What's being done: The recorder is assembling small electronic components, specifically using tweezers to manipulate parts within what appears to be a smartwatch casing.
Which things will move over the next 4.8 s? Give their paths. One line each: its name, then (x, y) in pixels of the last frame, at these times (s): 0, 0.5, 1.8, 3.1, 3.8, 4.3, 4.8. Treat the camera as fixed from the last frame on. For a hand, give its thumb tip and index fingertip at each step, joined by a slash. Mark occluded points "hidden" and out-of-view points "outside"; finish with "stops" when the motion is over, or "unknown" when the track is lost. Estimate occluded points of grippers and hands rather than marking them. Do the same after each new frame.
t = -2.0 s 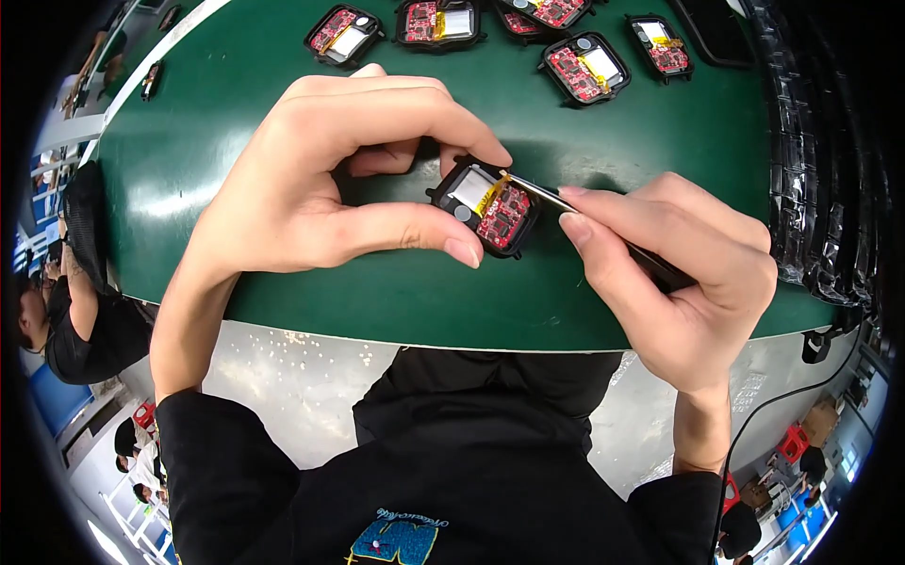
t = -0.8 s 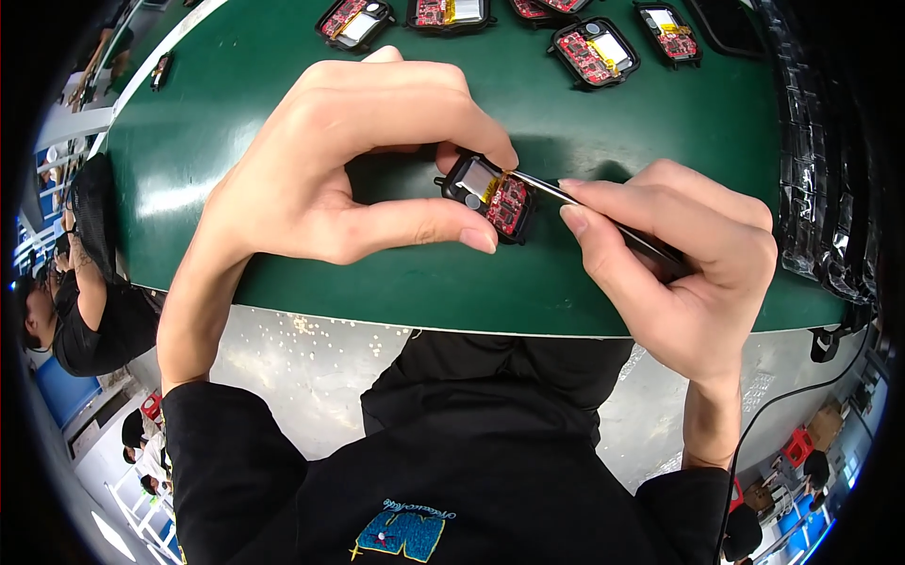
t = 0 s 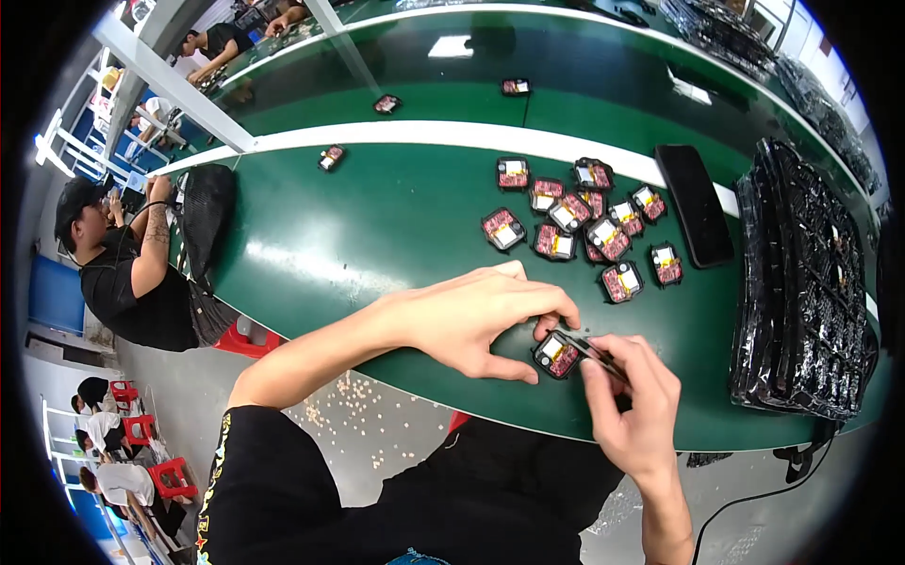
metal tweezers: (588, 353) (616, 369) (668, 365) (624, 363) (625, 366) (623, 371) (625, 374)
open smartwatch casing: (557, 353) (589, 371) hidden hidden hidden hidden hidden
open smartwatch casing: (515, 86) hidden (588, 342) (584, 344) (576, 350) stops
left hand: (527, 382)/(575, 327) (584, 115)/(584, 96) (564, 358)/(605, 309) (558, 370)/(584, 318) (543, 380)/(588, 327) (550, 385)/(586, 336) (548, 385)/(585, 338)
right hand: (580, 371)/(597, 337) (581, 394)/(611, 354) (666, 379)/(660, 354) (626, 363)/(625, 342) (623, 369)/(619, 354) (621, 371)/(616, 358) (619, 375)/(616, 361)

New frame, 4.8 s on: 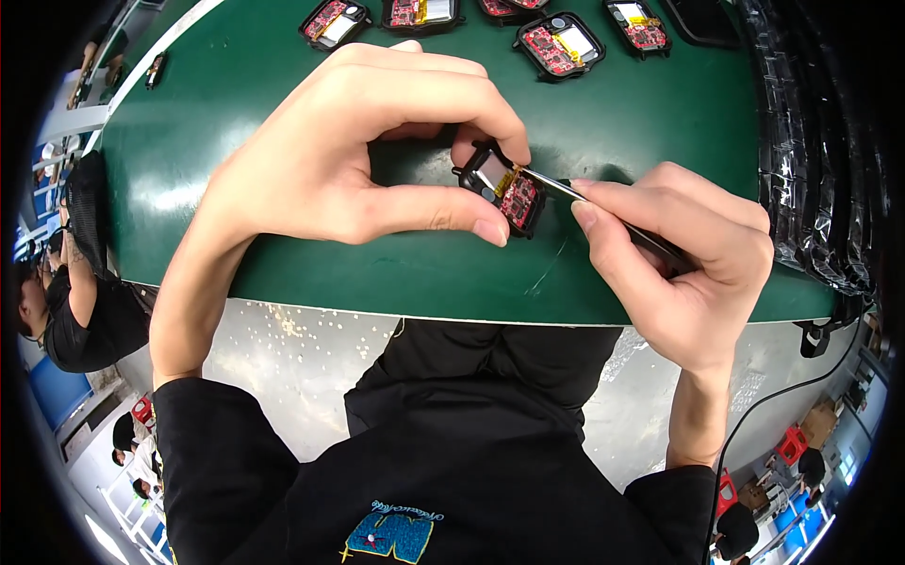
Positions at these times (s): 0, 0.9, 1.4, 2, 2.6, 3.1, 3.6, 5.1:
metal tweezers: (601, 212) (575, 228) hidden (800, 320) (757, 302) (759, 286) (768, 295) (791, 306)
open smartwatch casing: (502, 189) (541, 224) hidden hidden hidden hidden hidden hidden
open smartwatch casing: outside outside outside (372, 97) (763, 331) stops
stack of black plastic trays: (814, 148) (814, 148) (814, 148) (814, 148) (779, 116) (771, 112) (775, 116) (790, 118)
left hand: (471, 246)/(515, 156) outside outside (356, 112)/(412, 56) (768, 223)/(860, 299) (776, 218)/(861, 292) (798, 220)/(875, 310) unknown
right hand: (592, 213)/(582, 190) (526, 264)/(569, 183) unknown

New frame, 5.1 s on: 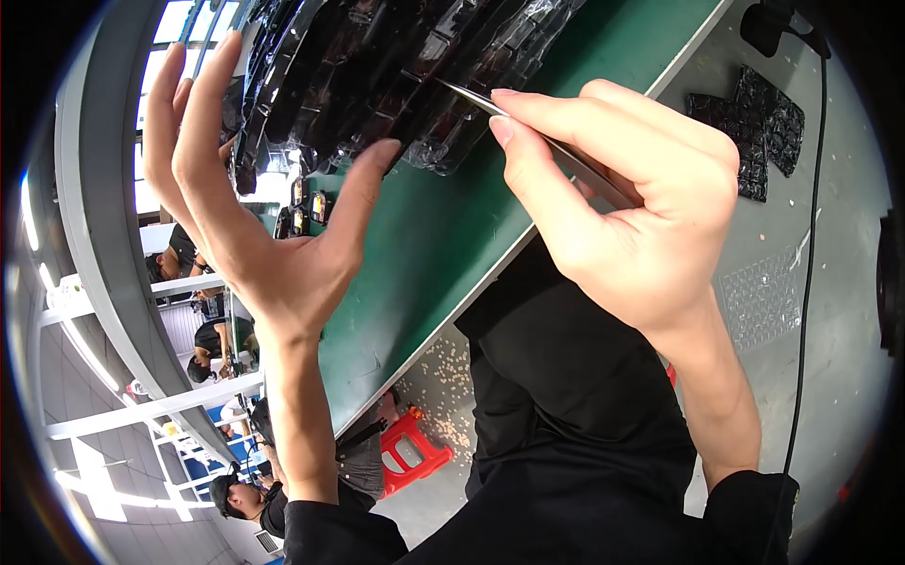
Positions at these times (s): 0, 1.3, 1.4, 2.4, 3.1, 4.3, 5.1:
metal tweezers: (534, 134) (472, 111) (470, 108) (505, 124) (519, 134) (548, 146) (556, 138)
stack of black plastic trays: (389, 71) (405, 43) (404, 41) (420, 33) (412, 44) (400, 59) (390, 69)
left hand: (391, 138)/(235, 28) (203, 115)/(199, 76) (197, 116)/(195, 78) (287, 110)/(270, 86) (324, 114)/(296, 86) (363, 119)/(309, 75) (383, 122)/(316, 68)
right hand: (520, 124)/(501, 94) (453, 99)/(432, 62) (449, 97)/(428, 58) (489, 118)/(479, 81) (500, 128)/(499, 114) (524, 126)/(522, 114) (540, 122)/(536, 113)

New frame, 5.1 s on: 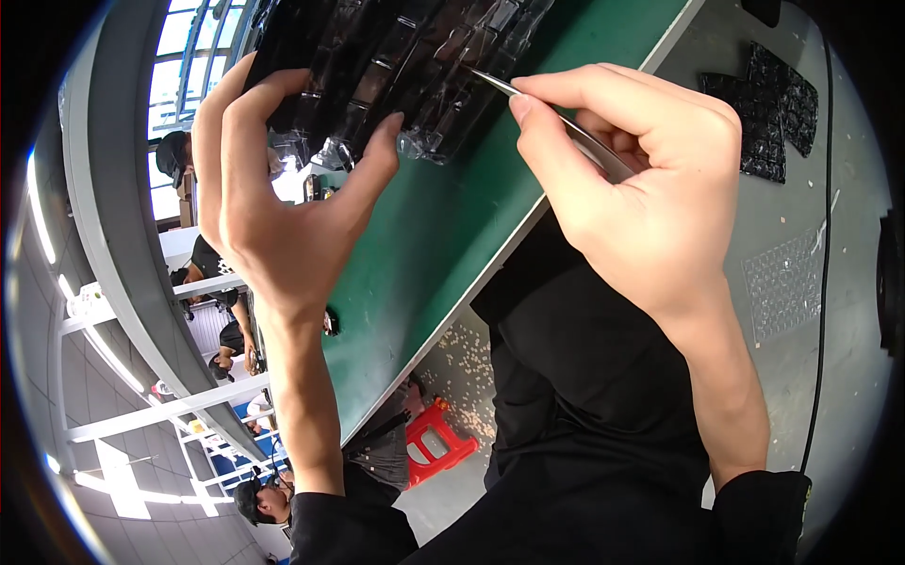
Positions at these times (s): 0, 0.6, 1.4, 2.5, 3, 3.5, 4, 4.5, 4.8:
metal tweezers: (552, 120) (548, 119) (570, 142) (410, 235) (405, 224) (411, 226) (394, 253) (404, 294) (400, 297)
open smartwatch casing: hidden hidden hidden (294, 243) (301, 308) (316, 320) (359, 340) (393, 320) (390, 322)
stack of black plastic trays: (389, 64) (396, 68) (427, 8) outside stops
left hand: (378, 116)/(304, 71) (406, 124)/(318, 64) (417, 142)/(315, 63) (301, 241)/(289, 231) (311, 309)/(292, 296) (330, 333)/(309, 313) (378, 364)/(340, 323) (408, 356)/(377, 302) (403, 361)/(376, 303)
right hand: (533, 104)/(528, 96) (527, 103)/(525, 90) (554, 139)/(551, 128) (416, 246)/(411, 232) (408, 233)/(409, 220) (418, 236)/(414, 222) (399, 265)/(394, 247) (405, 296)/(398, 291) (404, 297)/(391, 292)

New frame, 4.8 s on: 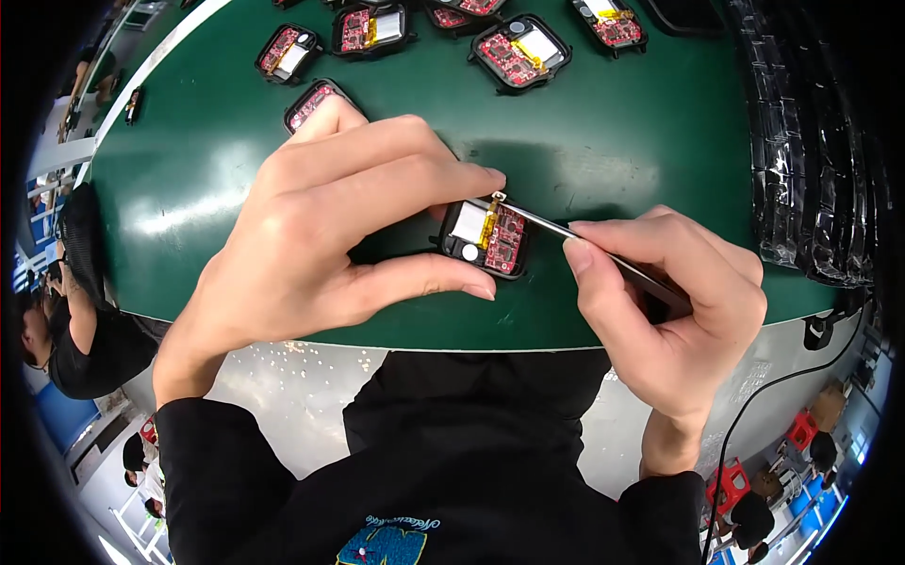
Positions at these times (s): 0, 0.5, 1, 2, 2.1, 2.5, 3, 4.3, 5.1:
metal tweezers: (591, 250) (571, 246) (567, 242) (586, 256) (587, 256) (580, 260) (572, 268) (475, 189) hidden
open smartwatch casing: (485, 236) (487, 228) (478, 236) (469, 237) (468, 236) (462, 239) (470, 235) (461, 203) hidden
open smartwatch casing: hidden hidden hidden hidden hidden hidden hidden outside (508, 213)
left hand: (457, 307)/(475, 181) (466, 300)/(477, 179) (436, 314)/(457, 185) (439, 323)/(458, 199) (437, 322)/(456, 199) (430, 324)/(449, 202) (446, 307)/(466, 207) outside (511, 290)/(551, 255)
right hand: (581, 247)/(584, 230) (585, 249)/(587, 222) (583, 253)/(579, 224) (581, 256)/(571, 231) (583, 254)/(574, 229) (576, 260)/(565, 235) (575, 264)/(563, 242) (458, 254)/(486, 188) unknown

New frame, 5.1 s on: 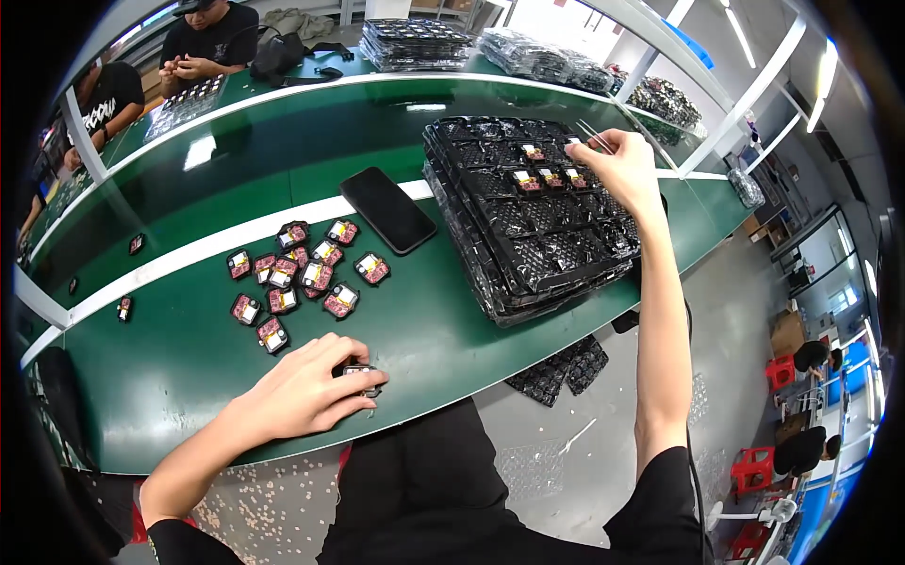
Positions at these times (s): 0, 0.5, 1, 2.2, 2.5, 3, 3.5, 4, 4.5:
metal tweezers: (595, 137) (561, 133) (384, 358) (370, 378) (369, 377) (380, 381) stops
open smartwatch casing: (573, 145) (519, 152) hidden hidden hidden hidden hidden hidden hidden
open smartwatch casing: (362, 379) (336, 387) (348, 397) (337, 387) (336, 387) (331, 394) stops
left hand: (371, 408)/(382, 384) (354, 415)/(356, 374) (341, 426)/(342, 376) (340, 424)/(325, 368) (339, 424)/(325, 368) (330, 431)/(322, 372) stops
right hand: (569, 148)/(593, 154) (575, 159)/(560, 147) (393, 369)/(386, 357) (382, 382)/(365, 365) (378, 380)/(362, 366) (380, 384)/(368, 375) stops

